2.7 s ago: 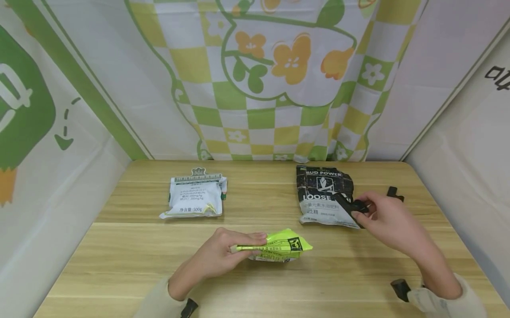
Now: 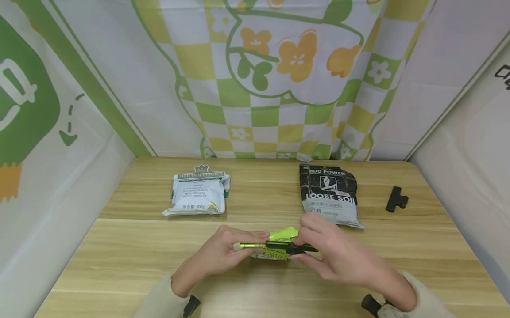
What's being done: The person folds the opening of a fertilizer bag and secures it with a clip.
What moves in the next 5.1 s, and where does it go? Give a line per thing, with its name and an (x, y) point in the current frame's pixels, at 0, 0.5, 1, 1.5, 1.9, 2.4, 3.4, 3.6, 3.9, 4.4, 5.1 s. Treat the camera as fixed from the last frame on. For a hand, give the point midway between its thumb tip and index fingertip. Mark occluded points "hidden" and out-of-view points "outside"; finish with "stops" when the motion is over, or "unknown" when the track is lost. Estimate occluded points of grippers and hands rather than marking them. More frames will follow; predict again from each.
lime-green fertilizer bag: (276, 246) (274, 246) (271, 246) (270, 247) (269, 247) (271, 246) (279, 244) (280, 244) (280, 241) (275, 228) (269, 207)
black bag clip: (292, 247) (282, 249) (278, 247) (278, 245) (279, 246) (280, 247) (281, 249) (281, 248) (282, 239) (283, 212) (274, 179)
left hand: (258, 245) (258, 244) (256, 243) (254, 237) (255, 240) (260, 243) (260, 244) (260, 244) (260, 237) (263, 214) (252, 187)
right hand: (287, 250) (279, 255) (275, 253) (275, 251) (274, 251) (273, 251) (279, 250) (277, 250) (277, 244) (279, 241) (277, 218)

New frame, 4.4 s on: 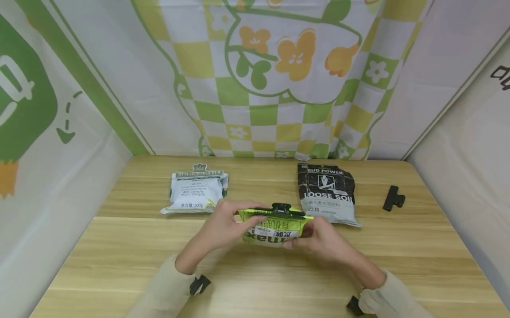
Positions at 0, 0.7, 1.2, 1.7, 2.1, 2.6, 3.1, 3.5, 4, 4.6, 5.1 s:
lime-green fertilizer bag: (273, 227) (270, 200) (266, 192) (268, 187) stops
black bag clip: (280, 211) (273, 178) (267, 167) stops
left hand: (261, 213) (250, 186) (245, 173) (241, 172) (238, 172) (240, 172) (240, 172) (246, 167) (268, 162) (289, 166) (296, 175)
right hand: (277, 239) (275, 217) (267, 201) (265, 200) (261, 197) (263, 198) (264, 198) (273, 189) (298, 187) (334, 191) (342, 194)

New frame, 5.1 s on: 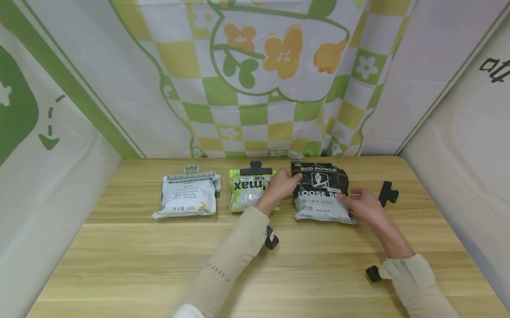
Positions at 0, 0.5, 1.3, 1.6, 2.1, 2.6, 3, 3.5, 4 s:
black and gray Loose Soil bag: (321, 192) (322, 192) (321, 191) (321, 190) (323, 185) (317, 183) (305, 186) (282, 199) (267, 216)
left hand: (289, 174) (291, 175) (294, 181) (296, 181) (297, 174) (290, 171) (277, 174) (256, 191) (240, 209)
right hand: (336, 191) (329, 207) (329, 206) (330, 205) (325, 203) (317, 202) (311, 208) (290, 217) (277, 234)

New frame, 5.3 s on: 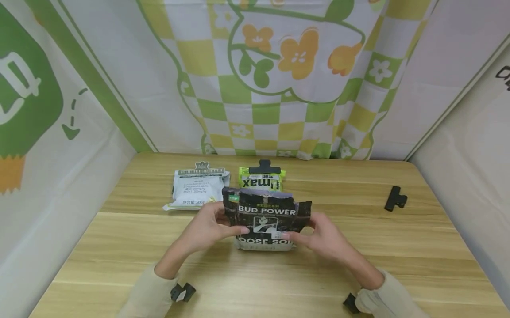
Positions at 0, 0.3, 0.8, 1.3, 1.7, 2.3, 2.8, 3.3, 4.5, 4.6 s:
left hand: (239, 222) (243, 217) (248, 212) (245, 212) (245, 208) (234, 212) (243, 192) (246, 222) stops
right hand: (275, 227) (273, 223) (272, 219) (276, 214) (279, 216) (284, 217) (275, 213) (275, 221) (281, 217) (283, 215)

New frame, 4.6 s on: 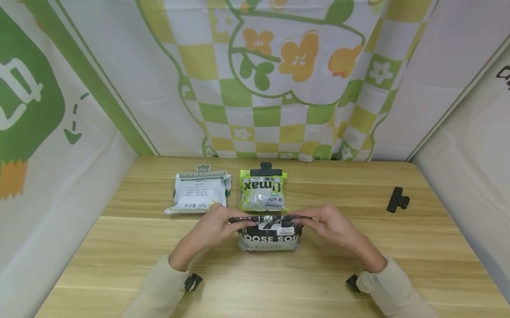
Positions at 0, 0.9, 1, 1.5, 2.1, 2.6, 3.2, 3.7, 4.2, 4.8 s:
black and gray Loose Soil bag: (270, 231) (278, 240) stops
left hand: (248, 223) (253, 241) stops
right hand: (285, 218) (294, 241) (294, 241) (300, 236) (322, 228) (347, 206) (376, 192) (390, 190) (394, 198) (390, 204)

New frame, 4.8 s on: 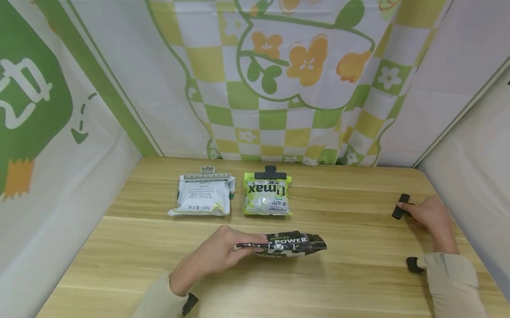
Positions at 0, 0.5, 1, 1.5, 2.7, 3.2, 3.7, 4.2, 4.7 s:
black bag clip: (402, 207) (402, 206) (398, 199) (388, 195) (362, 195) (343, 200) (330, 204) (322, 212) (309, 228)
right hand: (396, 210) (396, 210) (389, 202) (382, 191) (352, 192) (338, 195) (327, 200) (317, 213) (300, 230)

